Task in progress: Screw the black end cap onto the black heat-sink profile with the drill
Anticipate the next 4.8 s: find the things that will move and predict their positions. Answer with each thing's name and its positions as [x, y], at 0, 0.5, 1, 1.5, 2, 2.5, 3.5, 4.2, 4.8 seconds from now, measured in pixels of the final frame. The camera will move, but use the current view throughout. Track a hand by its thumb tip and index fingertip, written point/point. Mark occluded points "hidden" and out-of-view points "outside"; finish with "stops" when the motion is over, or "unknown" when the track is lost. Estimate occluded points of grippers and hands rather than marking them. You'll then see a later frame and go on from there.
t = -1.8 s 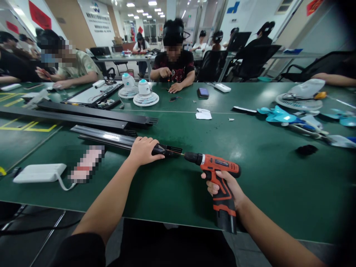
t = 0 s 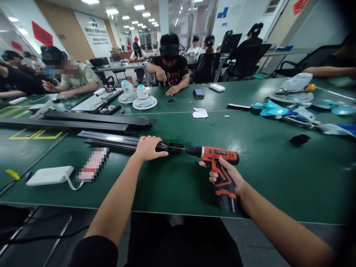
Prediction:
left hand: [167, 153]/[160, 145] [168, 153]/[166, 140] [170, 152]/[170, 143] [164, 150]/[161, 140] [162, 148]/[155, 142] stops
right hand: [215, 158]/[203, 163] [218, 155]/[205, 163] [216, 158]/[206, 165] [215, 158]/[206, 165] [216, 156]/[208, 163] [218, 154]/[208, 158] [218, 154]/[208, 162] [217, 154]/[208, 161] [217, 154]/[207, 159]

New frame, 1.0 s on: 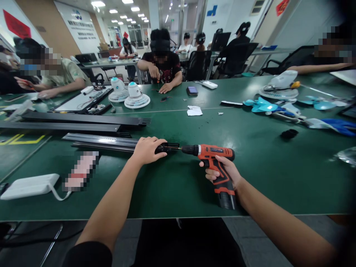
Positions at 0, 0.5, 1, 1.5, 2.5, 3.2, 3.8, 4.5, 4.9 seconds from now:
left hand: [166, 153]/[165, 142] [160, 150]/[156, 140] [157, 148]/[150, 142] stops
right hand: [214, 157]/[204, 164] [212, 157]/[203, 164] [213, 155]/[205, 162] [214, 153]/[205, 156] [214, 153]/[205, 161] [214, 153]/[205, 160] [214, 153]/[204, 157] stops

